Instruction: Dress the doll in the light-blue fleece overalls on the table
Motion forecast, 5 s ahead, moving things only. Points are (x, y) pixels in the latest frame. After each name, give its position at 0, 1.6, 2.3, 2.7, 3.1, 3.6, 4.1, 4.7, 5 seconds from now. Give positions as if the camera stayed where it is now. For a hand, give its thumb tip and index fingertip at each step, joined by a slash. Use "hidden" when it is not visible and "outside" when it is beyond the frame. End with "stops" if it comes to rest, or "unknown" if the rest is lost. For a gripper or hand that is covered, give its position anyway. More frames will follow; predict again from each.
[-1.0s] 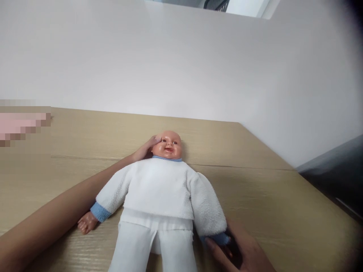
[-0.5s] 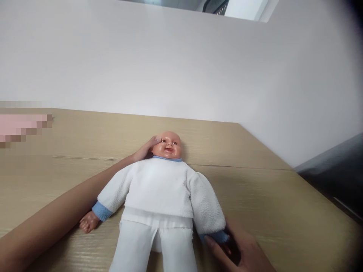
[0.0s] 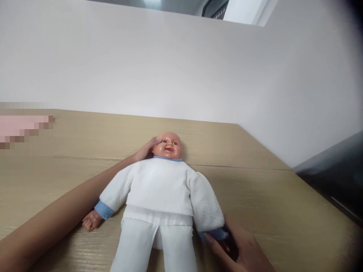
baby doll in white top: (161, 199) outside stops
right hand: (206, 233)/(210, 235) outside outside unknown

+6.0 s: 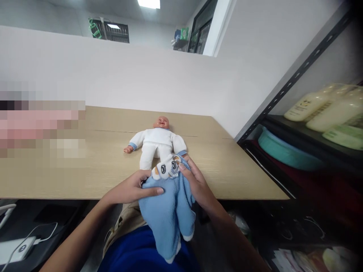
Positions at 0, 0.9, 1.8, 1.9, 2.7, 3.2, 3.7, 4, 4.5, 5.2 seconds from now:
light-blue fleece overalls: (167, 200) (161, 215) (156, 206) (155, 203) (158, 186) (156, 188) (157, 183) (159, 177) (160, 169) (168, 169)
left hand: (164, 188)/(164, 181) (148, 201)/(160, 200) (145, 207)/(151, 200) (148, 213)/(150, 194) (149, 185)/(148, 176) (147, 184)/(145, 182) (145, 179)/(145, 168) (146, 175)/(149, 168) (145, 166)/(141, 165) (162, 163)/(164, 159)
right hand: (177, 165)/(172, 157) (179, 271)/(150, 219) (154, 238)/(145, 194) (154, 216)/(149, 189) (161, 181)/(159, 171) (160, 184)/(156, 175) (157, 181)/(157, 164) (160, 172)/(159, 161) (166, 162)/(166, 159) (175, 166)/(170, 163)

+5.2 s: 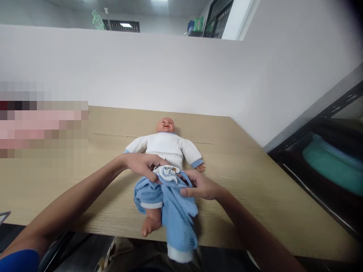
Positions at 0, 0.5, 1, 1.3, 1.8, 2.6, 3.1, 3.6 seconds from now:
light-blue fleece overalls: (170, 200) (169, 195) (169, 193) (169, 193) (170, 189) (176, 217) (179, 217) (173, 208)
left hand: (161, 193)/(165, 184) (165, 192)/(170, 191) (150, 202)/(165, 199) (167, 193)/(174, 191) unknown
right hand: (180, 197)/(174, 186) (188, 185)/(175, 187) unknown

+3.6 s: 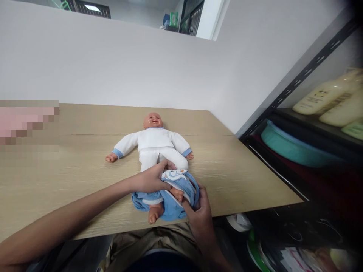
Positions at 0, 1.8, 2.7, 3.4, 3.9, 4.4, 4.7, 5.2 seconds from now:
light-blue fleece overalls: (171, 195) (162, 172) (160, 172) (159, 167) stops
right hand: (182, 194)/(188, 182) (173, 152)/(173, 154) (168, 152)/(168, 151) (174, 148)/(172, 150) (167, 144)/(169, 143) (176, 148)/(174, 150) (176, 142)/(174, 144) (174, 140)/(177, 139)

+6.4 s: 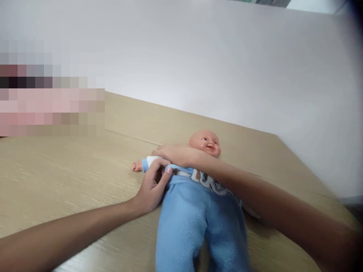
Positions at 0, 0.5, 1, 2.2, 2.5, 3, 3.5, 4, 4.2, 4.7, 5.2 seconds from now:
baby doll in white top: (201, 188) (202, 189) (200, 191) (198, 185) (196, 185) (201, 184) (201, 183) (196, 183) (195, 184) (198, 187) (203, 190)
light-blue fleece overalls: (202, 218) (199, 219) (197, 222) (193, 215) (192, 213) (198, 214) (203, 216) (207, 222) (205, 221) (206, 222) (213, 229)
left hand: (171, 167)/(172, 171) (167, 179)/(171, 176) (167, 151)/(166, 156) (184, 152)/(181, 151) (184, 153)/(178, 153) (180, 163)/(182, 154) (178, 169)/(183, 159) (198, 160)/(202, 156) (233, 175)/(235, 172) (253, 189)/(249, 185) (260, 188)/(250, 183)
right hand: (161, 165)/(157, 166) (182, 155)/(173, 150) (186, 166)/(191, 173) (202, 158)/(203, 158) (200, 158)/(201, 159) (211, 155)/(211, 158) (213, 162)/(214, 162) (249, 209)/(251, 189) (260, 209)/(268, 192) (250, 182)/(260, 171) (246, 193)/(242, 182)

